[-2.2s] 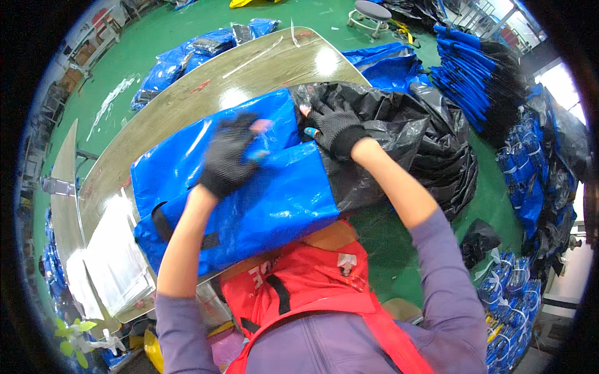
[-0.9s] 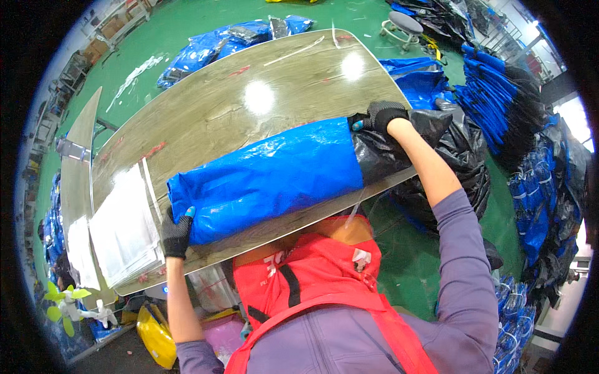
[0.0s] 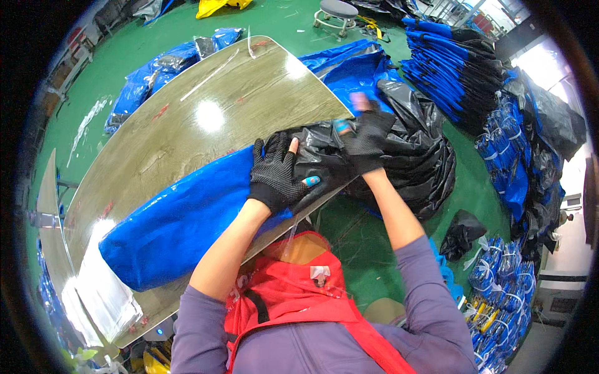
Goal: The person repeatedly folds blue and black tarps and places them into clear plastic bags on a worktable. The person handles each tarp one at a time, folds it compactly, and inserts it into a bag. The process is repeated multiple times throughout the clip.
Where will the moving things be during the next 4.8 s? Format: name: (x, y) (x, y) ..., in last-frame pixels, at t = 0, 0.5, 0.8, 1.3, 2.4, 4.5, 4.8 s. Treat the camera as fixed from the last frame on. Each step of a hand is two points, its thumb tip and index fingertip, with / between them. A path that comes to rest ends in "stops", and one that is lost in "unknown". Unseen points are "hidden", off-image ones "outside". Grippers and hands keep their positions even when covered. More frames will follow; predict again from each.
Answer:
blue and black tarp: (234, 196) (202, 224) (198, 237) (199, 235) (250, 205) (233, 190) (232, 231)
left hand: (317, 178)/(298, 135) (255, 162)/(261, 142) (266, 273)/(270, 265) (240, 212)/(230, 184) (267, 262)/(238, 204) (222, 238)/(208, 218) (208, 261)/(193, 253)
right hand: (340, 123)/(357, 103) (261, 189)/(253, 165) (238, 233)/(223, 192) (245, 187)/(255, 154) (230, 242)/(220, 227) (278, 201)/(285, 175) (257, 231)/(256, 200)

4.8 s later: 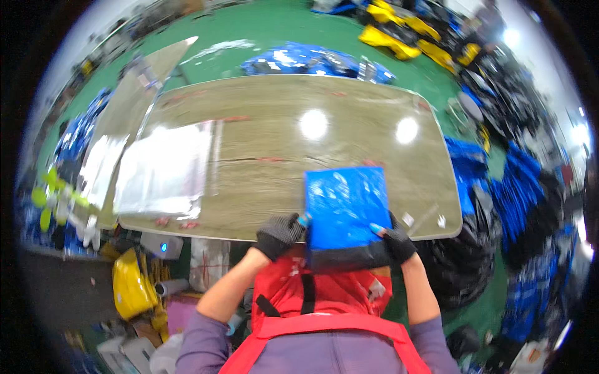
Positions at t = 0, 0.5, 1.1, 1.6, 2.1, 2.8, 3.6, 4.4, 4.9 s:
blue and black tarp: (346, 215) (324, 238) (350, 223) (342, 219) (285, 263) (285, 266) (310, 263) (324, 271) (323, 270)
clear plastic bag: hidden hidden hidden (292, 208) (266, 189) (278, 189) (316, 183) (330, 199) (338, 217)
left hand: (308, 223)/(291, 209) (338, 222)/(340, 193) (273, 207)/(269, 181) (274, 199)/(269, 191) (274, 218)/(271, 215) (238, 229)/(225, 215) (269, 244)/(274, 244) (282, 264)/(284, 259) (290, 290)/(285, 270)
right hand: (373, 226)/(374, 207) (352, 228)/(346, 212) (380, 226)/(377, 211) (374, 215)/(371, 199) (327, 241)/(331, 241) (326, 231)/(327, 225) (351, 232)/(349, 234) (356, 277)/(353, 267) (346, 320)/(345, 289)

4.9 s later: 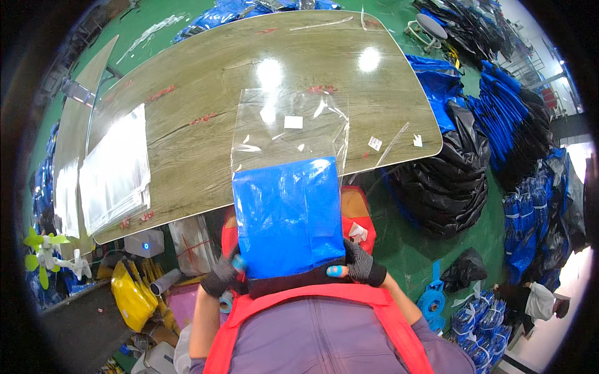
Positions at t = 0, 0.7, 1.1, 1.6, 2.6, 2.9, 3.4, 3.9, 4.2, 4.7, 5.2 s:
blue and black tarp: (289, 223) (294, 220) (305, 224) (283, 226) (288, 218) (311, 219) (290, 203) (278, 221) (273, 217) (302, 164) (294, 217)
clear plastic bag: (290, 159) (290, 167) (297, 182) (280, 199) (288, 209) (310, 227) (288, 224) (276, 227) (273, 217) (300, 147) (294, 200)
left hand: (257, 254)/(252, 232) (258, 244)/(257, 215) (257, 229)/(258, 211) (237, 237)/(245, 217) (258, 246)/(260, 231) (269, 207)/(273, 187) (269, 212)/(256, 161) (238, 181)/(239, 161) (218, 186)/(217, 173) (208, 92)/(223, 74) (227, 152)/(233, 158)
right hand: (326, 275)/(321, 238) (341, 253)/(326, 229) (340, 223)/(327, 203) (322, 220)/(317, 205) (336, 229)/(323, 215) (338, 165)/(332, 136) (310, 219)/(308, 140) (308, 197)/(302, 162) (317, 178)/(309, 169) (318, 62)/(303, 61) (328, 135)/(302, 133)

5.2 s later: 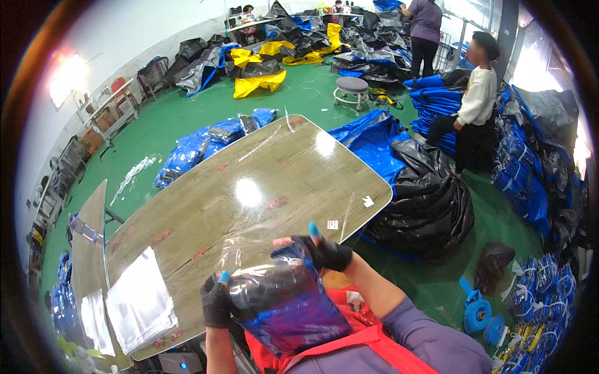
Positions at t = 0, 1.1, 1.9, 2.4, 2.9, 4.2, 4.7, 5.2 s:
blue and black tarp: (288, 304) (290, 296) (286, 300) (286, 301) (280, 302) (215, 144) hidden hidden
clear plastic bag: (284, 292) (284, 284) (280, 290) (281, 292) (273, 289) (214, 145) hidden hidden
blue and black tarp: (407, 173) (407, 173) (407, 173) (407, 173) (407, 173) (407, 164) (392, 159) (271, 248)
left hand: (224, 272)/(231, 276) (212, 248)/(214, 239) (200, 261)/(205, 252) (212, 262)/(213, 253) (184, 260)/(194, 253) (198, 213)/(208, 208) (220, 205)/(250, 201) (200, 274)/(186, 268)
right hand: (285, 237)/(270, 243) (224, 237)/(221, 232) (223, 206)/(218, 200) (225, 241)/(222, 235) (275, 205)/(266, 210) (401, 118)/(404, 117) (487, 229)/(460, 209) (334, 206)/(345, 180)

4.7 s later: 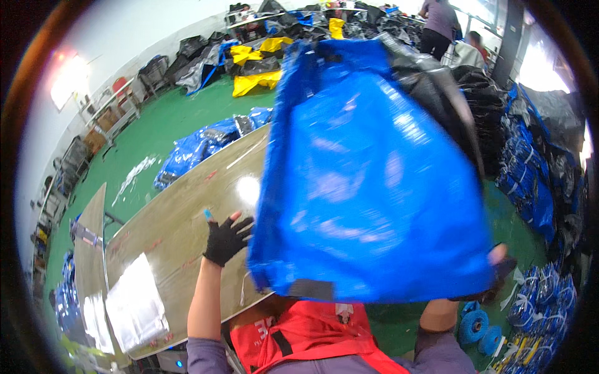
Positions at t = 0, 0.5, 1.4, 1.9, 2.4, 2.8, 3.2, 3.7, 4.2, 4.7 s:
blue and black tarp: (374, 178) (241, 271) (241, 273) (254, 265) (232, 244) (241, 253) (236, 260) (229, 285) (240, 268) (240, 240)
left hand: (205, 217)/(235, 212) (189, 282)/(177, 276) outside (162, 228)/(158, 221) (238, 238)/(236, 218) (287, 237)/(280, 212) (313, 264)/(310, 241) (208, 365)/(188, 364) (171, 331)/(150, 321) (147, 217)/(146, 221)
right hand: (478, 263)/(448, 240) (316, 221)/(330, 192) (299, 195)/(292, 170) (291, 200)/(285, 177) (295, 179)/(307, 172) (340, 212)/(358, 205) (267, 214)/(276, 203) (275, 190)/(272, 172) (280, 191)/(271, 177) (288, 184)/(279, 173)

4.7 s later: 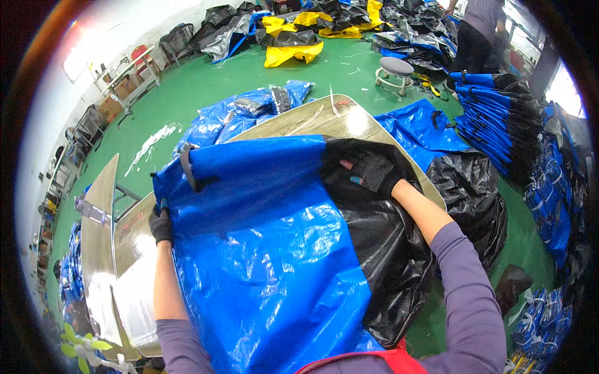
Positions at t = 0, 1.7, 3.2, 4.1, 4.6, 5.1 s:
blue and black tarp: (295, 243) (298, 278) (295, 263) (286, 263) (295, 258) (302, 265)
left hand: (165, 198)/(163, 200) (209, 256)/(203, 229) (295, 287)/(297, 262) (219, 282)/(214, 262) (317, 239)/(326, 220) (320, 284)/(330, 268)
right hand: (346, 174)/(336, 160) (339, 234)/(324, 207) (346, 236)/(359, 228) (345, 223)/(363, 215) (366, 284)/(355, 257) (335, 221)/(341, 207)

